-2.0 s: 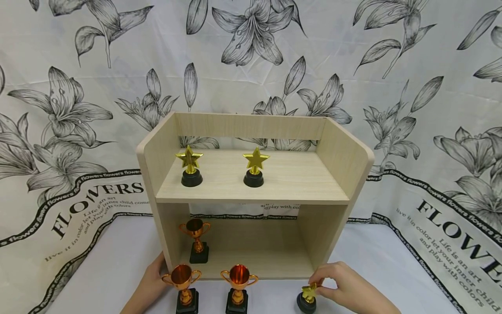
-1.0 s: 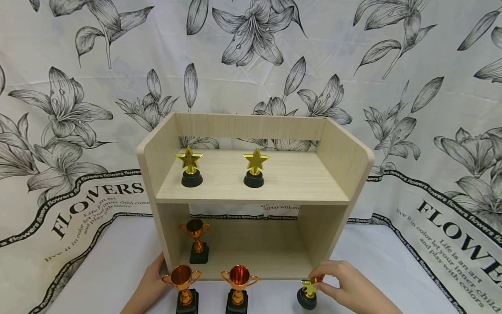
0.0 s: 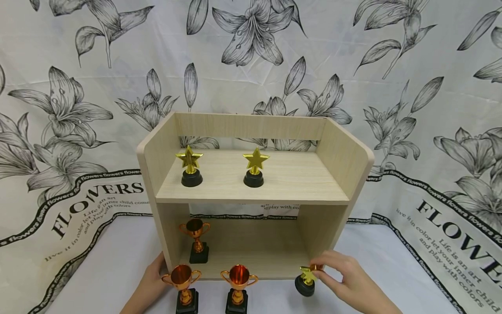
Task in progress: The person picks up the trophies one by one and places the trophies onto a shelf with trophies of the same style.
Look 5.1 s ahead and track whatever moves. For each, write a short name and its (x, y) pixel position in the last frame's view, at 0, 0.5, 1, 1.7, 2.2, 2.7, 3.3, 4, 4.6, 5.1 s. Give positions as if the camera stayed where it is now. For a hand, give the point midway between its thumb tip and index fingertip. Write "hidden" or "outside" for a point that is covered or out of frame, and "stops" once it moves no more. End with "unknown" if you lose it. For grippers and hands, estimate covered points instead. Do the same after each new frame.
gold star trophy with round black base: (307, 280) (307, 273) (309, 271) (312, 268) (313, 266) (314, 262) (313, 257) (313, 250) (314, 246) (315, 242)
right hand: (317, 269) (318, 261) (319, 257) (321, 253) (323, 251) (323, 248) (322, 241) (322, 232) (322, 227) (325, 224)

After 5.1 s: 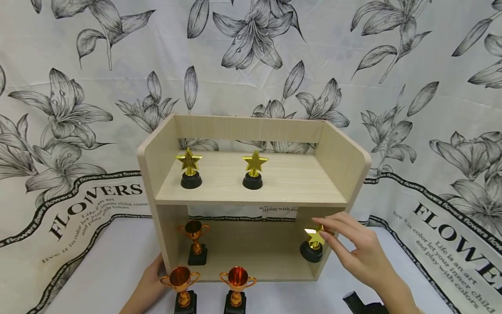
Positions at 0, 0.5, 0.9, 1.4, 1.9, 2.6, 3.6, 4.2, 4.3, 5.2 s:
gold star trophy with round black base: (314, 243) (315, 240) (316, 235) (316, 227) (317, 218) (319, 210) (320, 190) (315, 181) (315, 179) (310, 172)
right hand: (323, 226) (323, 222) (325, 217) (327, 210) (328, 201) (331, 193) (333, 174) (327, 165) (327, 163) (320, 158)

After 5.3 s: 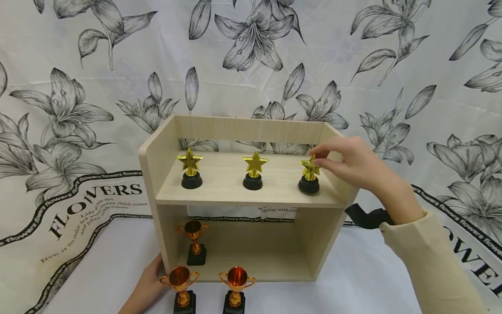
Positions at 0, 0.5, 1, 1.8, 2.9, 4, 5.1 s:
right hand: (318, 160) (319, 160) (320, 161) (321, 157) (329, 154) (340, 176) (321, 216)

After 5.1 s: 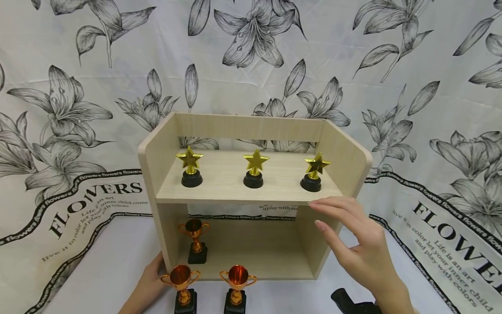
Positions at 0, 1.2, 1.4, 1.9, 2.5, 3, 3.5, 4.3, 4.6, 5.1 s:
right hand: (322, 215) (287, 239) (278, 244) (263, 253) (249, 263) (244, 267) (240, 272) (239, 274) (240, 271) (240, 269)

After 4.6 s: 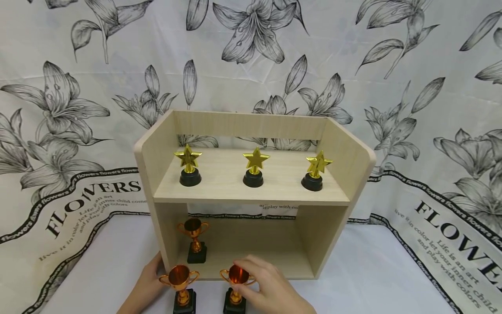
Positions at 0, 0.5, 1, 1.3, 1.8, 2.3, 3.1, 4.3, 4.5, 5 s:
copper cup trophy with square black base: (237, 290) (237, 288) (239, 285) (238, 282) (240, 279) (241, 273) (246, 265) (251, 249) (249, 246) (248, 244)
right hand: (239, 272) (240, 270) (242, 267) (243, 265) (245, 262) (247, 258) (253, 250) (253, 232) (253, 229) (252, 228)

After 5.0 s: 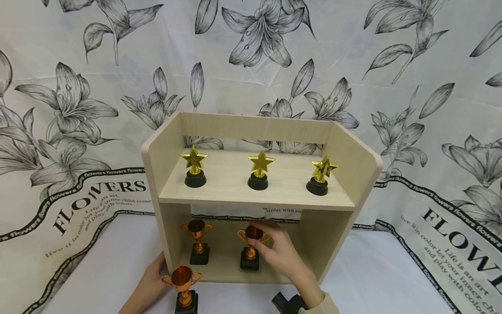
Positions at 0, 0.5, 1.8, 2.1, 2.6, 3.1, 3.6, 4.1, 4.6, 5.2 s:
right hand: (256, 231) (256, 231) (255, 229) (256, 228) (254, 227) (250, 228) (244, 232) (238, 231) (229, 231) (218, 240)

